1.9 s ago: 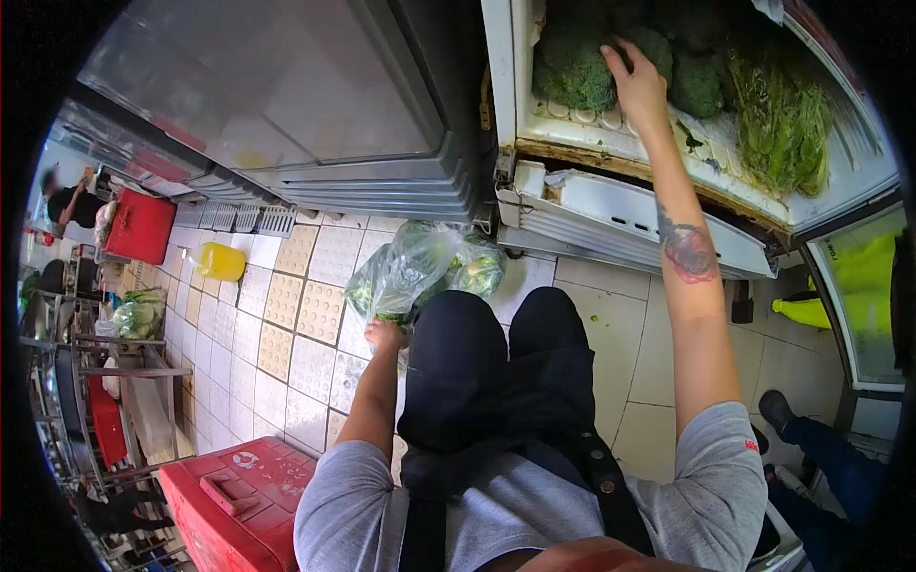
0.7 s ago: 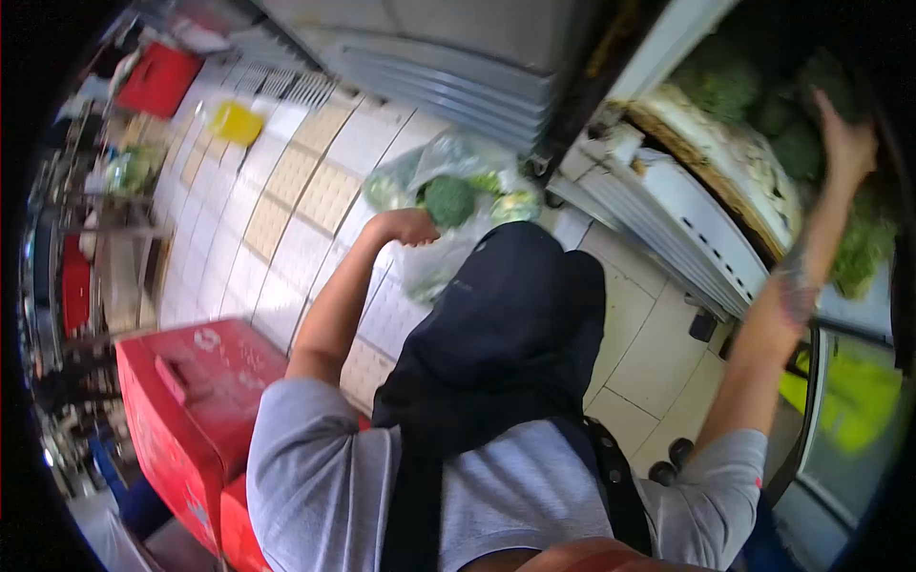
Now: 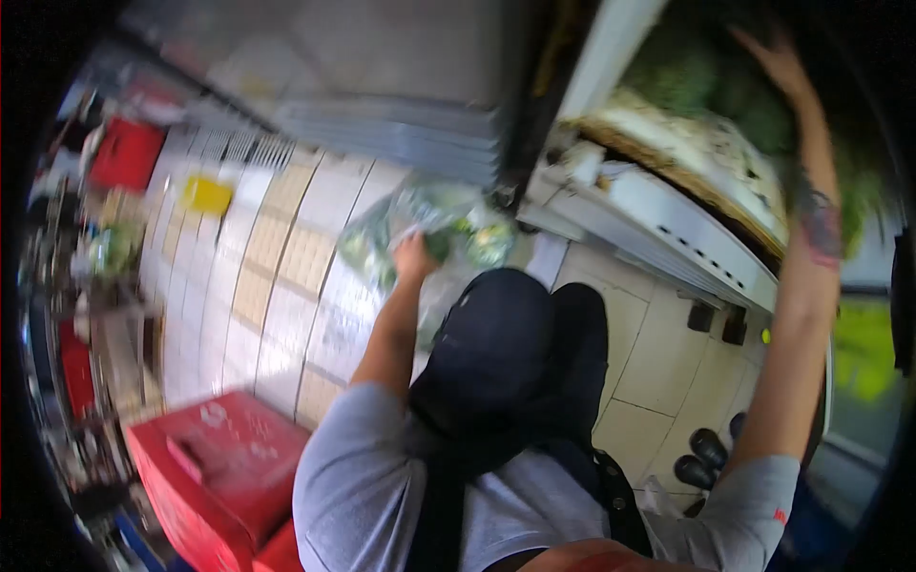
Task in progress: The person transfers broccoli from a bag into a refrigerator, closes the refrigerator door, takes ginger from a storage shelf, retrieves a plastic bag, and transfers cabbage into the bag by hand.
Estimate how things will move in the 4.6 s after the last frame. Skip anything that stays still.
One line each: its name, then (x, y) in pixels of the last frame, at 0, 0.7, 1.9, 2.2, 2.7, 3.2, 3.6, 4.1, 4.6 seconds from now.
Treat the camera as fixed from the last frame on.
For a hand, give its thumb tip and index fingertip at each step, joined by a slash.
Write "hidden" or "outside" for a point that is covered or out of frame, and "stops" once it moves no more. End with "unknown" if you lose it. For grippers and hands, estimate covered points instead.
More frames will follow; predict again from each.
clear plastic bag: (422, 243) (422, 243) (422, 243) (422, 243) (422, 243) (415, 226) (415, 235) (424, 225) (424, 225)
broccoli head: (432, 246) (625, 167) (737, 128) stops
broccoli head: hidden hidden (403, 270) (461, 231) (746, 213) (786, 174) stops
broccoli head: hidden hidden hidden hidden hidden hidden hidden (424, 223) (636, 191)
left hand: (439, 260)/(423, 235) (649, 299)/(676, 181) (404, 276)/(397, 260) (444, 256)/(442, 224) (615, 226)/(619, 150) (405, 293)/(395, 295) (416, 316)/(399, 310) (430, 248)/(400, 223) (534, 205)/(569, 187)
right hand: (743, 35)/(756, 8) (637, 259)/(747, 177) (707, 197)/(761, 184) (572, 270)/(592, 216) (740, 258)/(818, 242) (790, 193)/(811, 168) (788, 206)/(807, 182) (751, 216)/(763, 211) (636, 271)/(723, 185)

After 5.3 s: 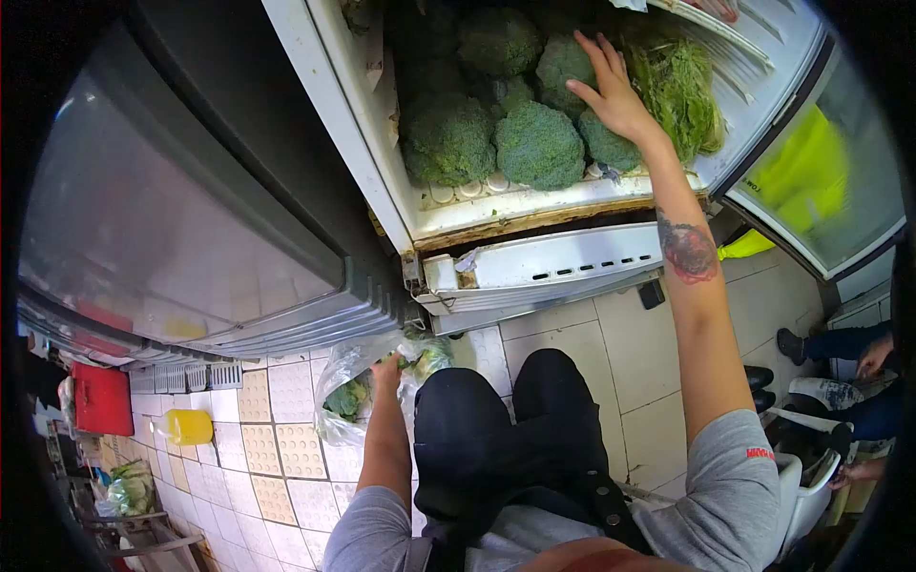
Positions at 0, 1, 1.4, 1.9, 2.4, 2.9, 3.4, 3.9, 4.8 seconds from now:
clear plastic bag: (365, 383) (365, 383) (365, 383) (365, 383) (365, 383) (365, 383) (365, 383) (365, 383) (383, 389)
broccoli head: (568, 69) (585, 53) stops
large broccoli head: (394, 365) (334, 396) (503, 213) (437, 58) (439, 63) (441, 68) stops
broccoli head: hidden hidden hidden (367, 372) (365, 363) (378, 370) (432, 338) (552, 75) (554, 82)
left hand: (399, 354)/(378, 353) (299, 405)/(299, 386) (347, 369)/(392, 243) (389, 411)/(392, 411) (381, 368)/(346, 351) (389, 365)/(367, 368) (428, 388)/(427, 301) (391, 389)/(390, 391) (415, 362)/(411, 365)
right hand: (568, 84)/(577, 40) (544, 205)/(556, 164) (483, 321)/(624, 198) (413, 65)/(470, 16) (551, 163)/(555, 127) (552, 317)/(551, 308) (464, 400)/(411, 304) (555, 114)/(595, 66) (575, 163)/(607, 105)

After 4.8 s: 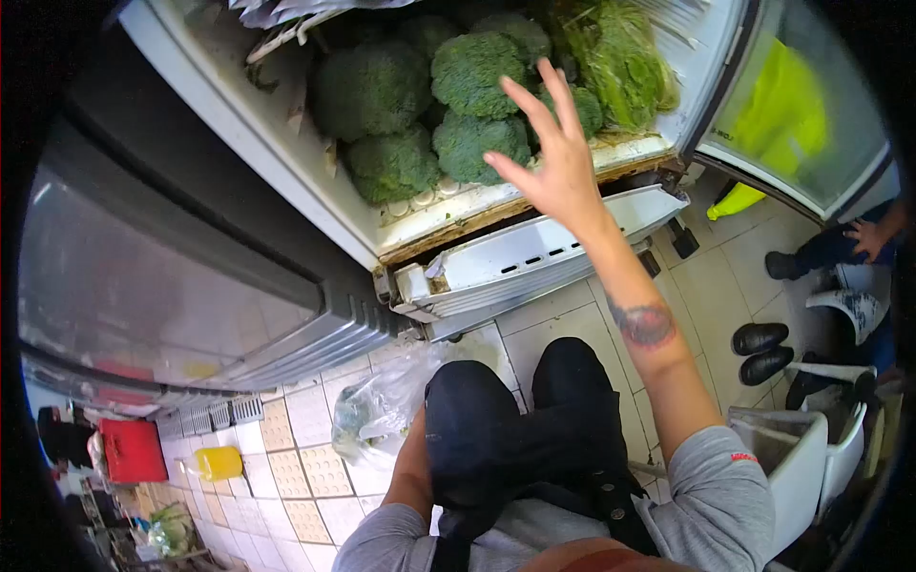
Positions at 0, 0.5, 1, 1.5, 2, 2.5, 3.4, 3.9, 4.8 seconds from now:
clear plastic bag: (386, 400) (374, 418) (374, 418) (382, 402) (386, 405) (385, 408) (373, 457) (373, 457) (378, 441)
broccoli head: hidden (359, 460) (411, 337) (571, 28) outside hidden hidden hidden hidden
broccoli head: hidden hidden hidden (354, 426) (350, 421) (346, 421) (343, 491) (385, 329) (519, 14)
left hand: (415, 370)/(414, 374) (366, 471)/(331, 463) (334, 453)/(343, 396) (397, 427)/(395, 420) (352, 394)/(348, 386) (346, 396)/(340, 395) (316, 498)/(329, 458) (305, 426)/(304, 362) (394, 425)/(393, 434)
right hand: (495, 152)/(507, 88) (418, 369)/(403, 353) (486, 332)/(420, 277) (564, 64)/(629, 29) (518, 2)/outside (533, 22)/outside (439, 336)/(429, 332) (459, 337)/(411, 299) (525, 26)/outside

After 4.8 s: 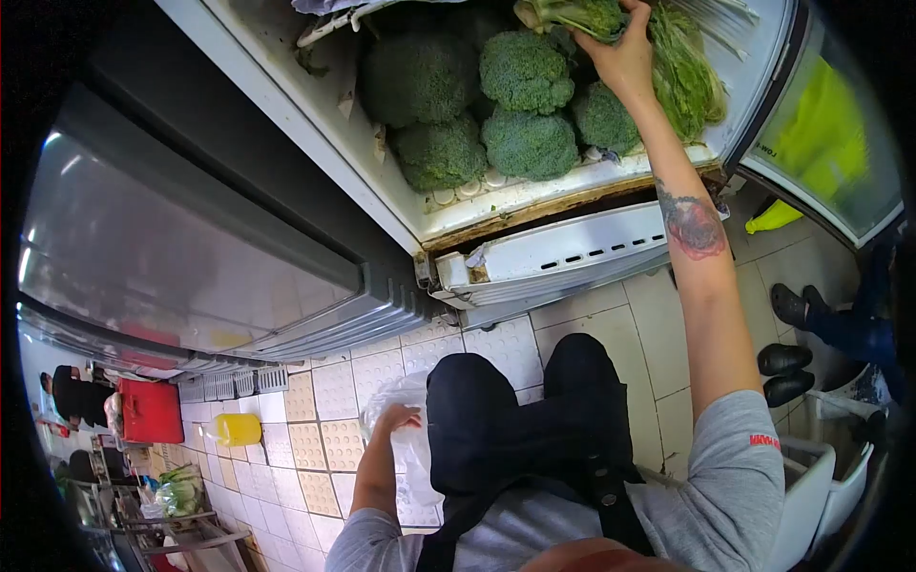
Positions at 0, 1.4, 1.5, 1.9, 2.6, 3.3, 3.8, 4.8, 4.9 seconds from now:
clear plastic bag: (401, 422) (395, 412) (394, 412) (396, 430) (400, 406) (373, 404) (350, 423) (352, 414) (358, 408)
broccoli head: (575, 16) (475, 26) (477, 21) hidden hidden hidden hidden hidden hidden
broccoli head: hidden (395, 434) (395, 434) (393, 438) (388, 428) (380, 409) (357, 414) (701, 49) (636, 13)
left hand: (418, 408)/(417, 416) (401, 419)/(391, 408) (401, 421)/(391, 411) (395, 446)/(385, 426) (414, 416)/(413, 414) (374, 423)/(357, 388) (381, 425)/(333, 367) (346, 392)/(350, 388) (346, 390)/(357, 386)
right hand: (579, 26)/outside (503, 22)/outside (504, 22)/outside (506, 25)/outside (498, 280)/(481, 270) (427, 359)/(416, 325) (370, 393)/(353, 348) (671, 75)/(723, 76) (601, 81)/(633, 50)

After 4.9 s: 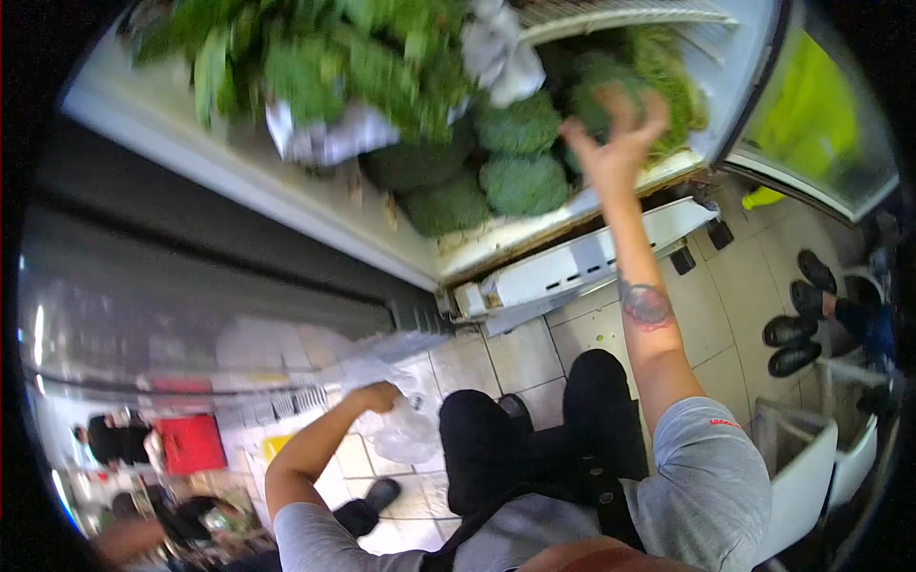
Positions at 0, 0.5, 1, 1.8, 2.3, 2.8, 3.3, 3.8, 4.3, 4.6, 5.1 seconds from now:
clear plastic bag: (401, 422) (419, 402) (297, 406) hidden (799, 511) outside (722, 562) hidden hidden hidden hidden
broccoli head: (608, 94) (656, 28) outside hidden hidden hidden hidden hidden hidden hidden hidden
left hand: (389, 408)/(397, 402) (402, 393)/(411, 388) (244, 432)/(252, 418) unknown
right hand: (582, 128)/(609, 98) (595, 116)/(575, 91) (630, 107)/(610, 73) (861, 407)/(864, 377) (751, 559)/(747, 563) outside outside unknown

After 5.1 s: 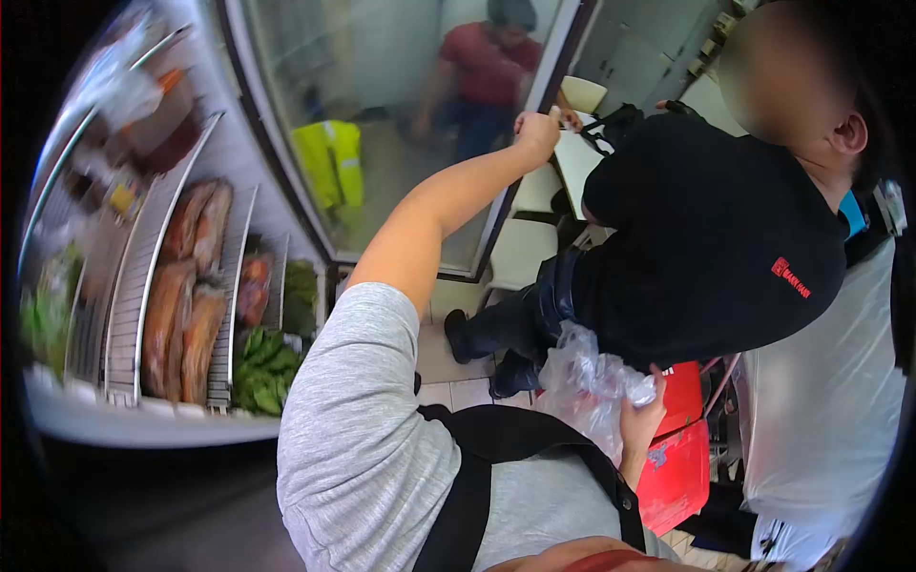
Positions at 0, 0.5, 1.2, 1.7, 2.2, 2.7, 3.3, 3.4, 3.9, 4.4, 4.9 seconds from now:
clear plastic bag: (590, 386) (590, 404) (601, 460) (518, 479) outside outside outside outside outside hidden hidden
glass refrigerator door: (408, 114) (411, 251) (327, 423) (265, 398) (265, 398) hidden hidden hidden hidden hidden hidden
left hand: (539, 136)/(541, 124) (520, 283)/(527, 239) (323, 450)/(279, 430) (522, 532)/(499, 526) outside outside outside outside outside unknown
right hand: (630, 396)/(654, 368) (637, 401)/(658, 365) (626, 441)/(624, 422) (540, 447)/(518, 445) outside outside outside outside outside unknown

